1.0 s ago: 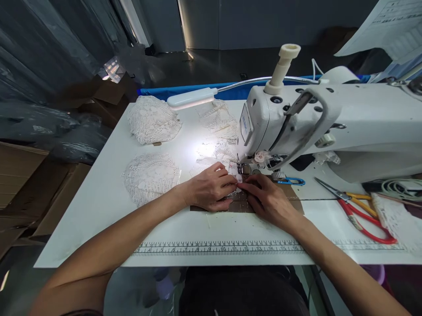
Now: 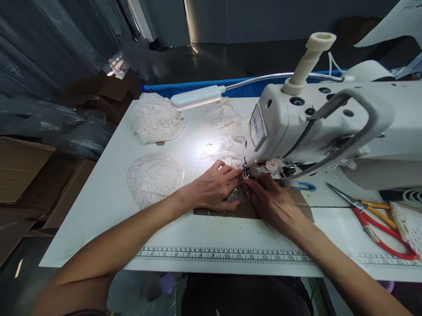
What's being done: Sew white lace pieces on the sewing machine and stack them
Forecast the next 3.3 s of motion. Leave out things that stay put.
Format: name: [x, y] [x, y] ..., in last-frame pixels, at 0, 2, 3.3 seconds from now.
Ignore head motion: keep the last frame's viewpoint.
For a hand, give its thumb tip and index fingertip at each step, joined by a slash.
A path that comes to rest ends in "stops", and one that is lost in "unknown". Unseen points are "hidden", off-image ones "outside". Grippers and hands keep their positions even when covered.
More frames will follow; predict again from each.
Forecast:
white lace piece: [226, 164] [218, 170] [224, 173]
left hand: [240, 203]/[242, 183] [227, 158]/[227, 159] [221, 170]/[225, 169]
right hand: [256, 192]/[245, 182] [277, 191]/[271, 182] [273, 195]/[264, 188]

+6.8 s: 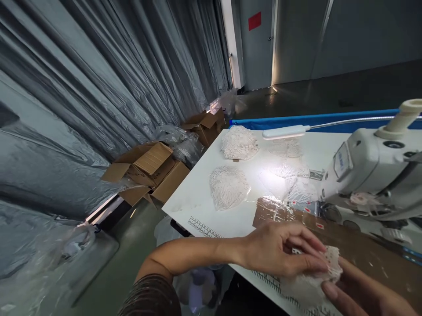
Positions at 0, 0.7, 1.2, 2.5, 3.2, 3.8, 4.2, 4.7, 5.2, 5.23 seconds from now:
white lace piece: [315, 279] [295, 217] [308, 215] [305, 220] [305, 219] [306, 215] [304, 212] [304, 209] [304, 204] [304, 204]
left hand: [330, 270]/[325, 251] [302, 195]/[299, 190] [313, 243]/[320, 225] [313, 231]/[317, 233] [313, 231]/[316, 232] [312, 230]/[314, 225] [310, 230]/[315, 221] [315, 226]/[320, 219] [313, 220]/[322, 217] [314, 219]/[322, 217]

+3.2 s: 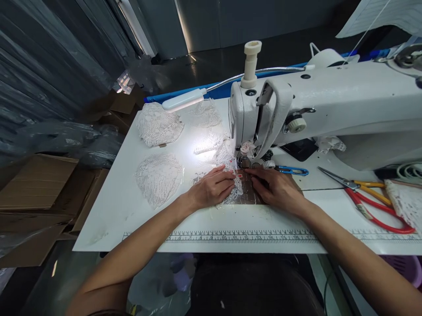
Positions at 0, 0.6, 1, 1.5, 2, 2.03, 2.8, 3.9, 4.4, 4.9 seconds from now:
white lace piece: [228, 180] [228, 176] [227, 174] [227, 171] [226, 167] [226, 167] [225, 164] [224, 164] [224, 163] [224, 159]
left hand: [234, 187]/[237, 186] [233, 186]/[234, 181] [233, 186]/[235, 177] [235, 182]/[238, 174] [233, 177]/[239, 172] [233, 177]/[239, 172] [234, 178]/[238, 171] [233, 177]/[238, 171] [234, 173]/[237, 167] [235, 168]/[233, 166]
right hand: [255, 181]/[244, 170] [251, 194]/[238, 190] [250, 195]/[237, 189] [249, 191]/[237, 186] [249, 190]/[237, 182] [249, 190]/[237, 182] [250, 187]/[237, 183] [251, 188]/[237, 182] [250, 184]/[237, 176] [249, 181]/[239, 171]

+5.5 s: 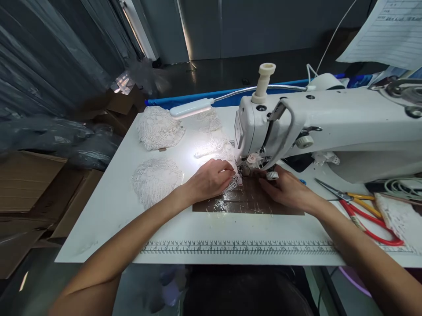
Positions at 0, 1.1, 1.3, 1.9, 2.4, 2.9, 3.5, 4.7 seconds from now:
white lace piece: [228, 171] [227, 168] [225, 171] [222, 163] [223, 165] [223, 164] [224, 163] [225, 165]
blue thread snips: [300, 182] [289, 181] [287, 180] [261, 189] [244, 174] [240, 172] [240, 173] [287, 175]
left hand: [233, 177]/[233, 175] [235, 186]/[235, 185] [229, 191]/[230, 194] [238, 179]/[237, 176] [235, 177]/[234, 166] [233, 174]/[234, 164] [234, 177]/[236, 165] [236, 176]/[234, 180]
right hand: [262, 181]/[262, 184] [273, 178]/[262, 174] [281, 182]/[274, 170] [259, 193]/[258, 189] [247, 180]/[253, 177] [241, 175]/[245, 175] [239, 176]/[244, 177] [257, 181]/[253, 178]

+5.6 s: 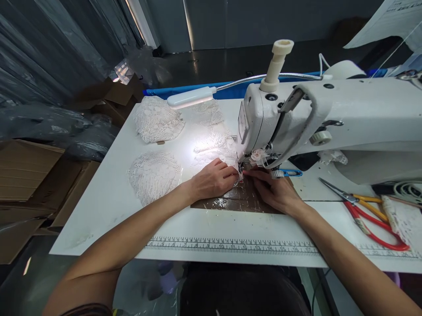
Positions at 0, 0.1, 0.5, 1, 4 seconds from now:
left hand: [236, 181]/[235, 183] [236, 181]/[235, 183] [237, 182]/[237, 182] [236, 185]/[237, 182] [227, 188]/[230, 179]
right hand: [257, 180]/[245, 173] [260, 179]/[248, 171] [255, 186]/[241, 177] [251, 187]/[240, 179] [252, 272]/[240, 263]

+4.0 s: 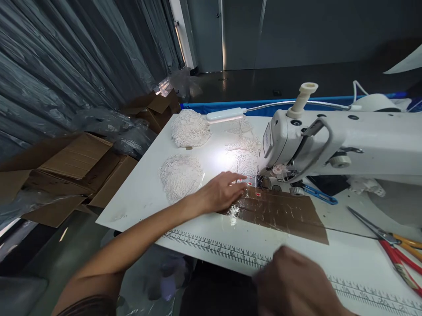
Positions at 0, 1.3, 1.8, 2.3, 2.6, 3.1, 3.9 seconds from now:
white lace piece: hidden [181, 177] [237, 231] [242, 227] [251, 238] [237, 201] [241, 193]
blue thread snips: [320, 195] [320, 195] [320, 195] [320, 195] [320, 195] [320, 195] [311, 194]
left hand: [244, 196]/[248, 189] [185, 184]/[183, 188] [237, 206]/[239, 202] [243, 203]/[238, 204] [269, 244]/[269, 237] [227, 185]/[229, 178] [246, 214]/[252, 215]

